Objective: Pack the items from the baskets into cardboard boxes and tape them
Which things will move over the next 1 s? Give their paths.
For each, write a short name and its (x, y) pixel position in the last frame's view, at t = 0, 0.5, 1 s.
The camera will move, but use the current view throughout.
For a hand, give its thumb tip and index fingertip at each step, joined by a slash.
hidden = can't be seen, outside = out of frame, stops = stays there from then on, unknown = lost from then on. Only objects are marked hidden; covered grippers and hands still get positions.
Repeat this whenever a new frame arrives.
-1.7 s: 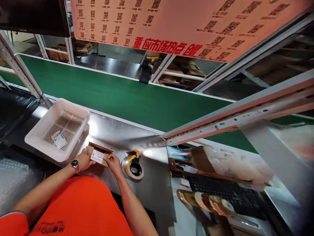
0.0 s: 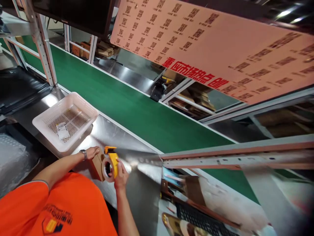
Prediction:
left hand: (99, 150)/(101, 149) (97, 140)/(98, 143) unknown
right hand: (122, 163)/(118, 159) (118, 164)/(112, 160) (109, 166)/(109, 161)

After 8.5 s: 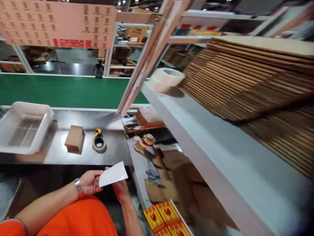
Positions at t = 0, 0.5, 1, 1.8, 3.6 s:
small brown cardboard box: (75, 139) (75, 139) (75, 139) (73, 139) (53, 93)
white shipping label: (113, 174) (85, 148) (68, 132) hidden (51, 90)
left hand: (105, 172)/(104, 176) (68, 152)/(72, 154) (57, 145)/(58, 147) (58, 142)/(60, 143) (10, 139)/outside

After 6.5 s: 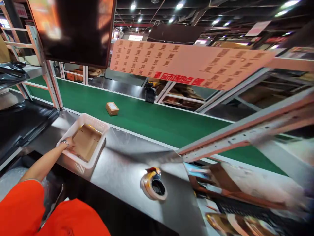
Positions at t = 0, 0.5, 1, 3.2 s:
plain folding cardboard box: (85, 142) (108, 157) (136, 174) hidden

